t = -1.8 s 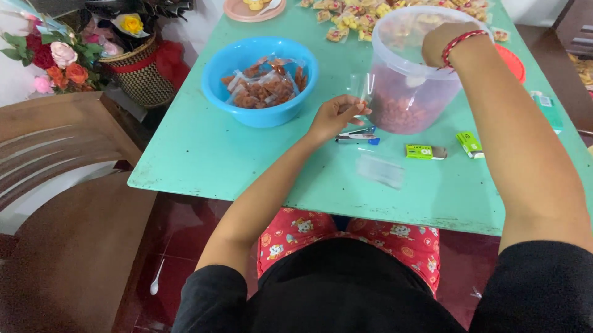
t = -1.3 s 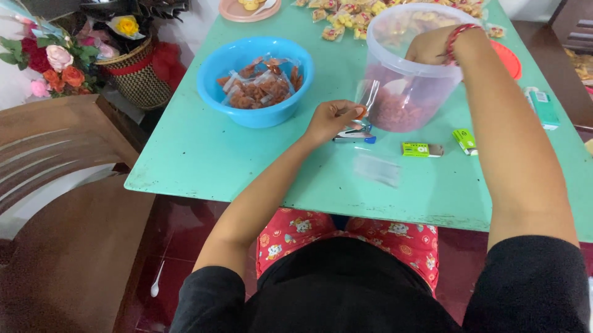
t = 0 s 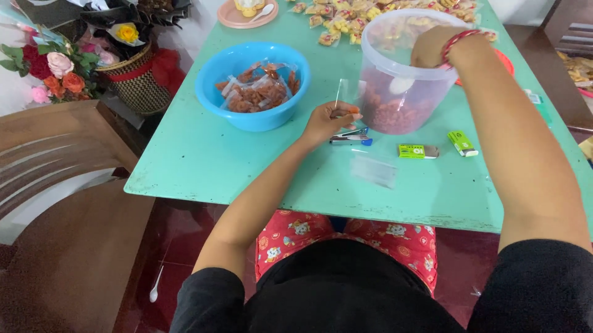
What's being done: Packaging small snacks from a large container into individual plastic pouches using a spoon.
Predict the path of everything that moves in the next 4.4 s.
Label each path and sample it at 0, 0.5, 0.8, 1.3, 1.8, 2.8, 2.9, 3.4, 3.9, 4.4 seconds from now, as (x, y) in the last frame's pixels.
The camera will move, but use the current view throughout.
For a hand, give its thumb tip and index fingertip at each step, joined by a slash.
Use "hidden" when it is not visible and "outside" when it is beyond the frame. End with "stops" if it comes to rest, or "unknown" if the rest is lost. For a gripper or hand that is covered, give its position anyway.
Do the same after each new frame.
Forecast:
white plastic spoon: (404, 82) (386, 84) (392, 77) (397, 76) (396, 75) (412, 38) (410, 39) (387, 68) (385, 76) (377, 79)
small clear plastic snack pouch: (349, 101) (348, 100) (348, 101) (348, 102) (348, 103) (352, 112) (352, 112) (354, 112) stops
left hand: (359, 116)/(358, 113) (358, 116)/(357, 113) (359, 116)/(357, 113) (360, 117)/(358, 114) (360, 121)/(358, 114) (363, 127)/(364, 116) stops
right hand: (420, 70)/(422, 77) (420, 69)/(410, 81) (407, 66)/(401, 80) (416, 66)/(415, 81) (416, 66)/(416, 79) (429, 33)/(452, 45) (424, 34)/(429, 50) (402, 59)/(410, 73) (402, 60)/(400, 77) (397, 60)/(395, 80)

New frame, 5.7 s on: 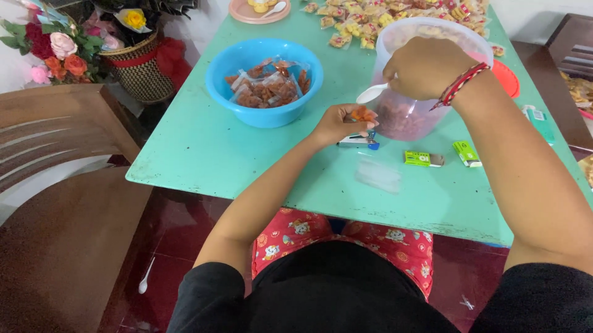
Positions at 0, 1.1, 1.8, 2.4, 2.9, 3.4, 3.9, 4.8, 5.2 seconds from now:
white plastic spoon: (374, 92) (376, 109) (384, 75) (408, 95) (403, 96) (417, 76) (427, 66) (430, 53) (432, 50)
left hand: (373, 125)/(375, 118) (373, 132)/(377, 120) (374, 127)/(375, 120) (362, 110)/(366, 107) (365, 118)/(369, 114) stops
right hand: (399, 77)/(396, 92) (398, 94)/(392, 109) (411, 62)/(400, 68) (427, 87)/(432, 90) (417, 86)/(426, 95) (421, 72)/(435, 80) (435, 63)/(437, 74) (451, 45)/(455, 58) (457, 43)/(469, 57)

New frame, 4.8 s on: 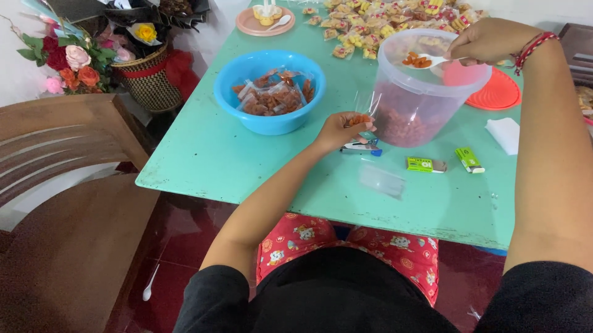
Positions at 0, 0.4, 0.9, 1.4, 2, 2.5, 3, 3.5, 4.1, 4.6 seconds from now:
white plastic spoon: (432, 61) (434, 58) (435, 56) (407, 83) (390, 95) (386, 96) (389, 96) (387, 97) (374, 100) (379, 101)
left hand: (370, 124)/(373, 121) (371, 126)/(373, 122) (376, 132)/(377, 126) (376, 141)/(381, 134) (377, 138)/(383, 132) (375, 128)/(381, 123) (372, 120)/(379, 120) (371, 118)/(372, 116) (372, 120)/(374, 117) (372, 124)/(368, 123)
right hand: (453, 53)/(457, 66) (458, 51)/(470, 64) (467, 50)/(453, 62) (429, 73)/(428, 88) (412, 79)/(410, 96) (405, 81)/(403, 96) (413, 82)/(409, 93) (412, 81)/(406, 95) (396, 86)/(388, 97) (401, 87)/(400, 99)

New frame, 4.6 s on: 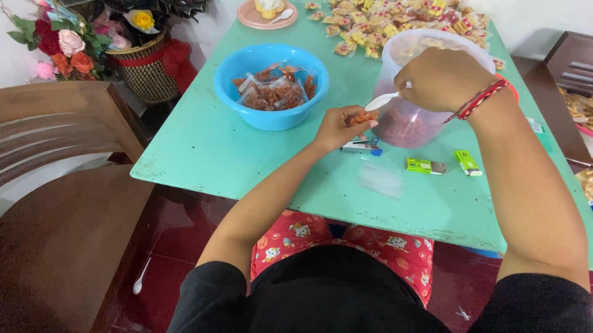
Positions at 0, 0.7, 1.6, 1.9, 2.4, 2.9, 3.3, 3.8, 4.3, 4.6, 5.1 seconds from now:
white plastic spoon: (383, 100) (376, 103) (375, 108) (374, 108) (423, 43) (441, 73) stops
small clear plastic snack pouch: (362, 117) (360, 116) (361, 122) (360, 121) (360, 120) (359, 123) (358, 123) (369, 115) (335, 146) stops
left hand: (375, 123)/(370, 122) (376, 121)/(377, 119) (378, 130)/(373, 129) (377, 127)/(374, 127) (374, 122)/(374, 125) (366, 114)/(370, 125) (357, 109)/(358, 127) (372, 107)/(369, 112) (337, 138)/(336, 134) (330, 145)/(331, 142) (329, 145)/(330, 137)
right hand: (406, 87)/(404, 99) (402, 88)/(391, 102) (398, 97)/(404, 116) (397, 95)/(395, 108) (442, 54)/(443, 51) (410, 87)/(409, 98) (362, 119)/(365, 112) (372, 113)/(368, 113) (341, 136)/(339, 134) (337, 141)/(334, 139) (339, 140)/(338, 139)

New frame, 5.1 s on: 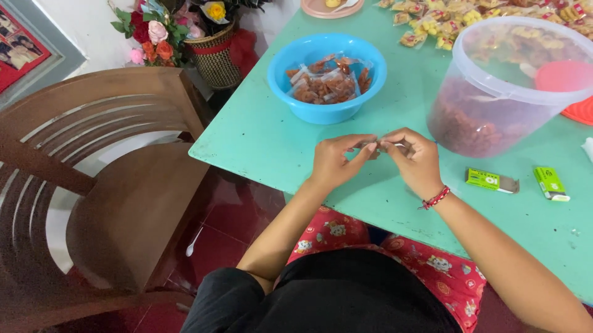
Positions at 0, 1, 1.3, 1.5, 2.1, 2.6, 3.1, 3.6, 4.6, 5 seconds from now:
small clear plastic snack pouch: (379, 148) (374, 155) (374, 165) (371, 166) (370, 162) (356, 175) stops
left hand: (372, 147)/(375, 138) (375, 149)/(377, 145) (373, 149)/(374, 146) (371, 149)/(374, 147) (371, 148)/(373, 147) (348, 156)/(355, 155) (344, 159)/(355, 150) (350, 159)/(356, 152) (352, 158)/(358, 159) (351, 156)/(356, 157)
right hand: (384, 143)/(384, 142) (384, 144)/(384, 142) (384, 145)/(384, 142) (382, 146)/(382, 144) (381, 148)/(380, 142) (370, 154)/(365, 152) (372, 156)/(369, 151) (367, 162)/(365, 156) (370, 159)/(366, 157) (373, 157)/(370, 159)

